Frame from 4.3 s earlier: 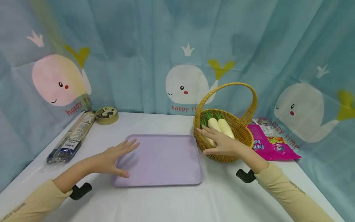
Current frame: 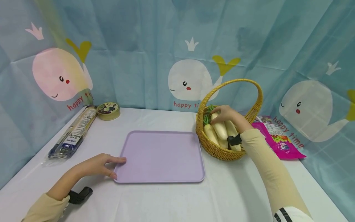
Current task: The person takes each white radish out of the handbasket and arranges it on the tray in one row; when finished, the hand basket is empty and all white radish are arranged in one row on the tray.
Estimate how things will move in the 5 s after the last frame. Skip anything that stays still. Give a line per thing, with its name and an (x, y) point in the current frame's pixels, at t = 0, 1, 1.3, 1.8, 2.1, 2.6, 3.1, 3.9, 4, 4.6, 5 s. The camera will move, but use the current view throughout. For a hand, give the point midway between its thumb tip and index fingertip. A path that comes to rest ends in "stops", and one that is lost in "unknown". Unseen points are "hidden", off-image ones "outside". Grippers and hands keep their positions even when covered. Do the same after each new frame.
white radish with green top: (220, 128) (225, 126) (226, 130) (223, 143) (225, 154) (213, 161) (185, 152) (154, 147) (151, 147) (133, 152) (132, 154)
right hand: (208, 118) (216, 112) (218, 115) (215, 126) (215, 135) (201, 143) (175, 136) (147, 130) (143, 130) (126, 137) (124, 139)

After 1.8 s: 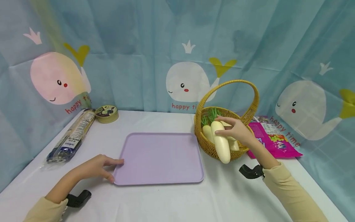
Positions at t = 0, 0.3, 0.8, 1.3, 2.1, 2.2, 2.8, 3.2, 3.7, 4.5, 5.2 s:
white radish with green top: (221, 142) (223, 153) (211, 161) (184, 153) (154, 148) (150, 148) (132, 154) (131, 155) (130, 160) (130, 162) (132, 163)
right hand: (213, 126) (213, 135) (200, 143) (174, 137) (146, 131) (142, 131) (125, 139) (123, 141) (121, 147) (123, 149) (125, 150)

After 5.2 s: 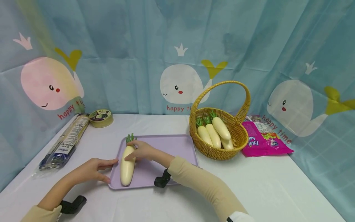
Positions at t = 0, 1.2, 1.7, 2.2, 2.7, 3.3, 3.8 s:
right hand: (120, 153) (145, 153) (176, 138) (203, 112) (208, 104) (207, 106) (208, 115)

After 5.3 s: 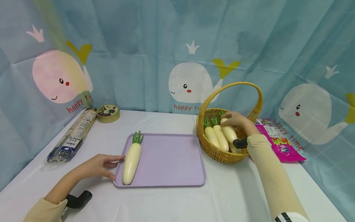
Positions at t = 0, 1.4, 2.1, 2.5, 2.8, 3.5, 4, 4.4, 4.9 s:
white radish with green top: (229, 131) (224, 130) (225, 151) (226, 164) (221, 164) (192, 155) (173, 157) (165, 160) (155, 160)
right hand: (218, 121) (219, 114) (216, 133) (215, 144) (210, 145) (183, 137) (164, 140) (156, 145) (146, 145)

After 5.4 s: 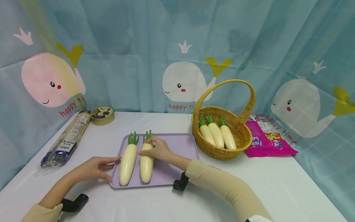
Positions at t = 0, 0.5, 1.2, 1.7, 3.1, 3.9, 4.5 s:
right hand: (137, 149) (136, 150) (136, 150) (137, 150) (145, 140) (180, 125) (203, 109)

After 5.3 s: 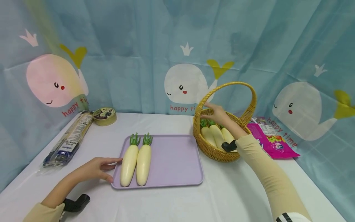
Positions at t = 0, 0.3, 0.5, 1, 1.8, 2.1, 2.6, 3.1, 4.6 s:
right hand: (198, 110) (199, 111) (198, 114) (197, 123) (198, 132) (198, 137) (199, 134) (198, 135) (199, 131)

